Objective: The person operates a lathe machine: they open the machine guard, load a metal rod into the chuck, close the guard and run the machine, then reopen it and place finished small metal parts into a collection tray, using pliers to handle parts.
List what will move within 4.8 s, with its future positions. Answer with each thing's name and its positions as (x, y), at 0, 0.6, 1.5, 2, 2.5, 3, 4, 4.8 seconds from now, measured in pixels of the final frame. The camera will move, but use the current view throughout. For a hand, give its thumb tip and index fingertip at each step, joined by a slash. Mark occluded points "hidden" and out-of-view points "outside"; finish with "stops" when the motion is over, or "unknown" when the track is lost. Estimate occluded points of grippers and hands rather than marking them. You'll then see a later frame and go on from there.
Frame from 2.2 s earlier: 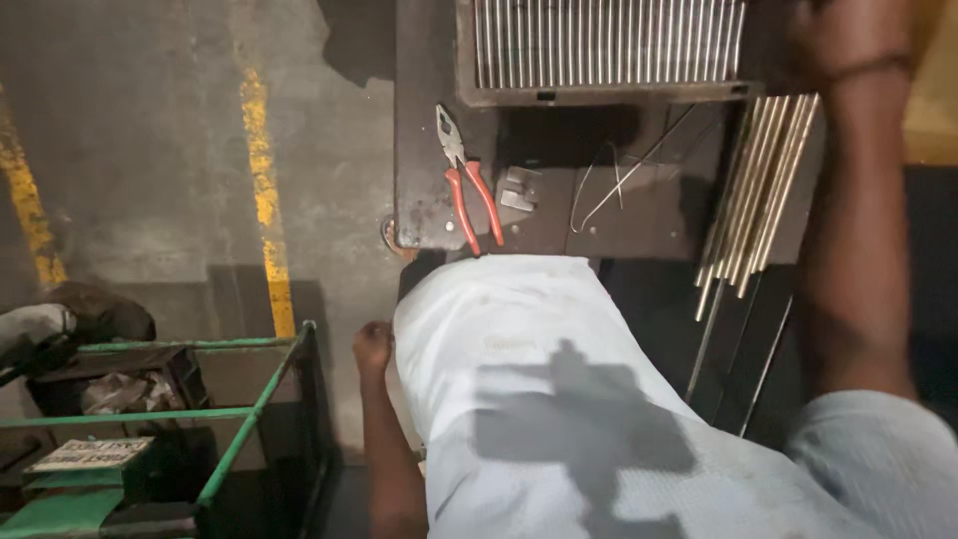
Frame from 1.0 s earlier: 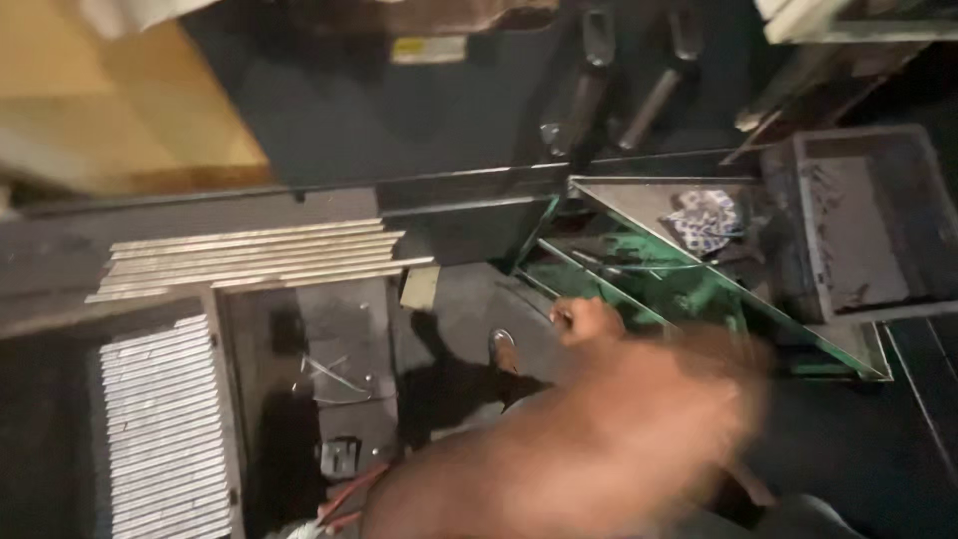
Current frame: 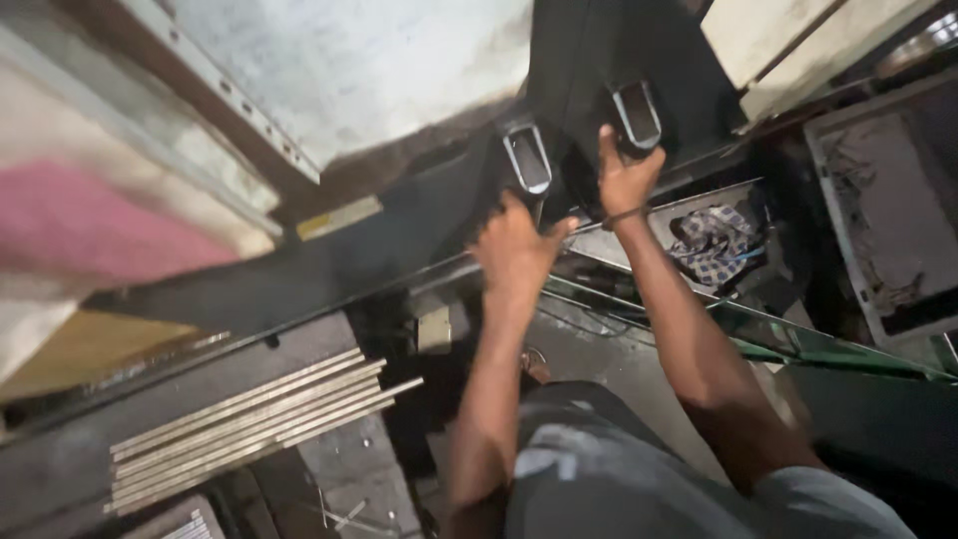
dark sliding guard door with paper sheets: (314, 157) (331, 138) (306, 88) (294, 88) (295, 90) (306, 113) (307, 93) (304, 77)
dark sliding guard door with handle: (644, 82) (635, 70) (634, 13) (629, 10) (622, 15) (614, 26) (614, 26) outside
left hand: (565, 218)/(507, 191) (574, 221)/(549, 219) (557, 204)/(529, 208) (559, 195)/(534, 199) (554, 197)/(529, 199) (549, 205)/(527, 207) (546, 206)/(525, 204) (538, 206)/(515, 210)
right hand: (602, 127)/(616, 137) (603, 149)/(615, 158) (588, 153)/(590, 164) (587, 149)/(588, 159) (583, 183)/(606, 170) (591, 411)/(585, 396) (583, 396)/(582, 390) (578, 147)/(583, 154)

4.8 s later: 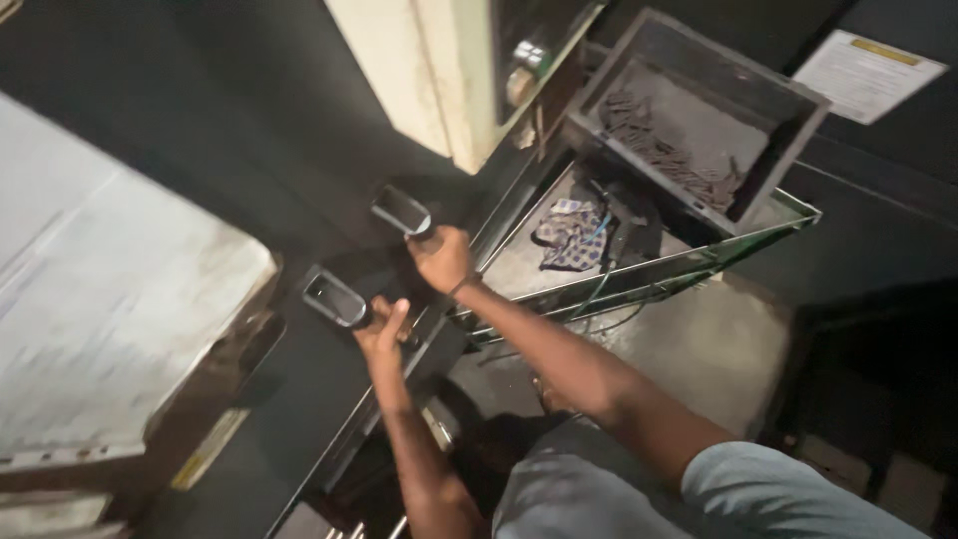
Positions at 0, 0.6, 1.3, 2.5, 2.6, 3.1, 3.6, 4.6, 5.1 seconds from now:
dark sliding guard door with paper sheets: (150, 314) (119, 302) (114, 301) (111, 302) (109, 304) (112, 303) (110, 305) (128, 299) (131, 299)
dark sliding guard door with handle: (314, 127) (297, 109) (302, 106) (298, 115) stops

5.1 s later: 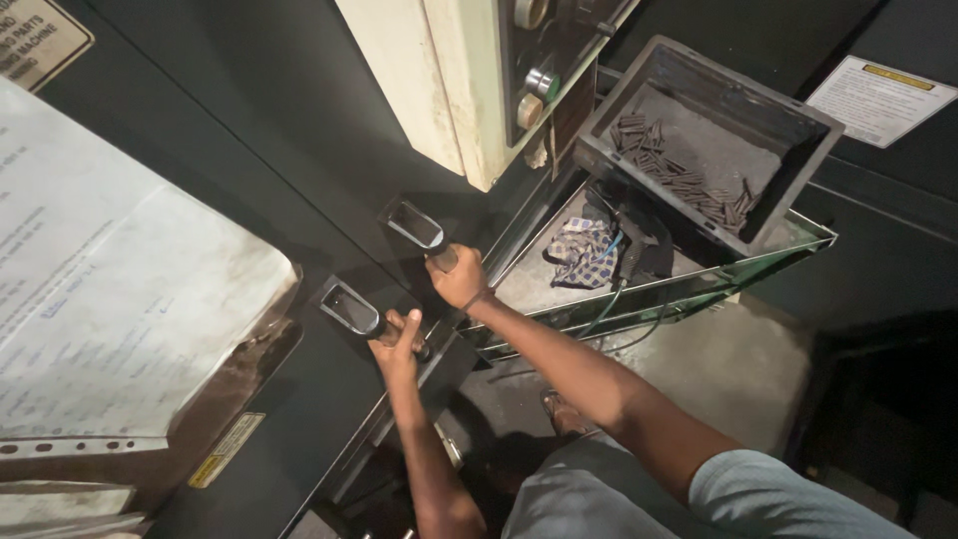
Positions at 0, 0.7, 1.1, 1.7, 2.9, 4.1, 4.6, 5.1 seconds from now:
dark sliding guard door with paper sheets: (165, 304) (163, 305) (114, 308) outside outside stops
dark sliding guard door with handle: (322, 138) (324, 141) (336, 139) (420, 171) (380, 197) (380, 197) (380, 197) (403, 193)
small shiny metal sleeve: (431, 329) (431, 328) hidden hidden hidden (342, 411) outside outside
left hand: (417, 314)/(399, 327) (418, 311)/(400, 324) (414, 297)/(401, 314) (323, 430)/(310, 451) (383, 435)/(374, 436) (356, 413)/(339, 406) outside outside
right hand: (428, 257)/(438, 263) (429, 257)/(436, 260) (429, 248)/(438, 247) (453, 311)/(488, 304) (98, 244)/(51, 262) (594, 178)/(597, 160) (508, 233)/(510, 217) (454, 267)/(455, 237)

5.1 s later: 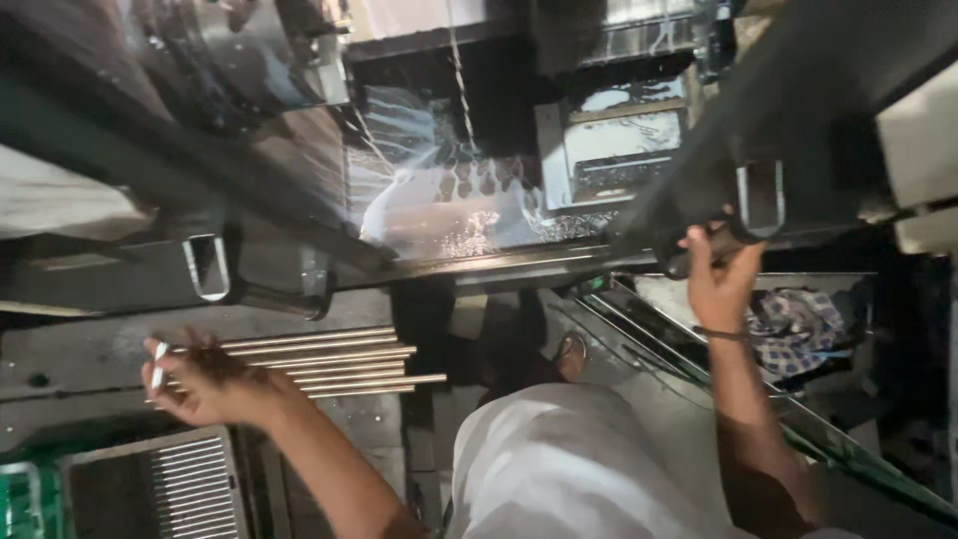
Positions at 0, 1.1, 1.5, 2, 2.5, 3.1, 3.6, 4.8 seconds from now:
dark sliding guard door with paper sheets: (135, 195) (43, 170) (52, 191) (50, 205) (47, 198) (79, 207) (91, 215) (101, 214)
dark sliding guard door with handle: (763, 135) (648, 200) stops
small shiny metal sleeve: (157, 367) (195, 288) (195, 298) (196, 300) (202, 299) (204, 299) (210, 300) (214, 305)
long metal rod: hidden outside (347, 26) (356, 26) (354, 20) (363, 24) (367, 25) (371, 25)
left hand: (164, 359)/(155, 362) (192, 282)/(194, 282) (192, 291)/(192, 292) (196, 292)/(195, 294) (203, 294)/(203, 294) (205, 294)/(205, 293) (210, 296)/(209, 295) (216, 297)/(214, 298)
right hand: (695, 236)/(729, 212) (391, 254)/(386, 257) (354, 48)/(366, 33) (356, 26)/(355, 21) (364, 14)/(351, 24) (364, 15)/(350, 35) (362, 14)/(349, 23) (374, 8)/(362, 6)

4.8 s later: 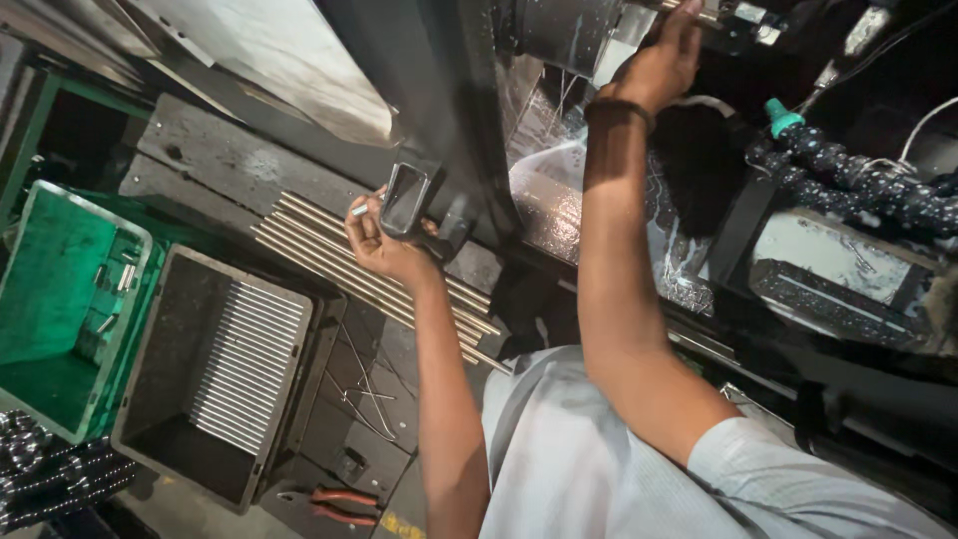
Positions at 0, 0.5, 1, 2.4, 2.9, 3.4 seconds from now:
dark sliding guard door with paper sheets: (322, 75) (335, 88) (409, 107) (786, 215) hidden hidden
small shiny metal sleeve: (365, 207) (369, 208) (426, 212) hidden outside outside
left hand: (371, 201)/(368, 199) (377, 202)/(372, 201) (442, 215)/(437, 208) (723, 303)/(716, 276) outside outside
right hand: outside (692, 7)/outside unknown

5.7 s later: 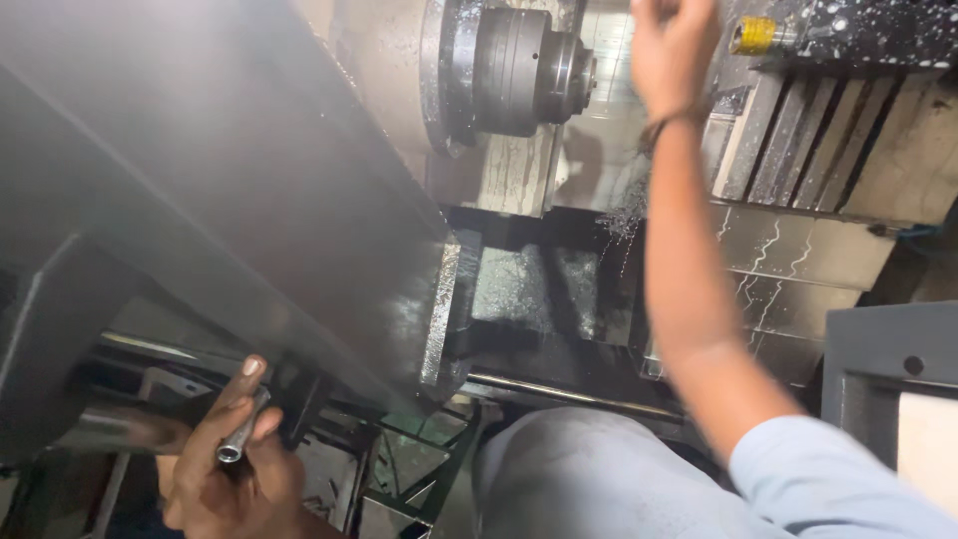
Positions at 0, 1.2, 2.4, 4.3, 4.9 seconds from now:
grey sliding guard door with window: (210, 210) (193, 210) (307, 212) hidden hidden
small shiny metal sleeve: (242, 427) (238, 430) (348, 504) hidden hidden
left hand: (262, 396)/(242, 403) (257, 395)/(229, 399) (367, 510)/(349, 471) outside outside
right hand: (644, 1)/outside (606, 88)/(605, 76) (616, 116)/(576, 109) outside/(452, 536) outside/(270, 518)

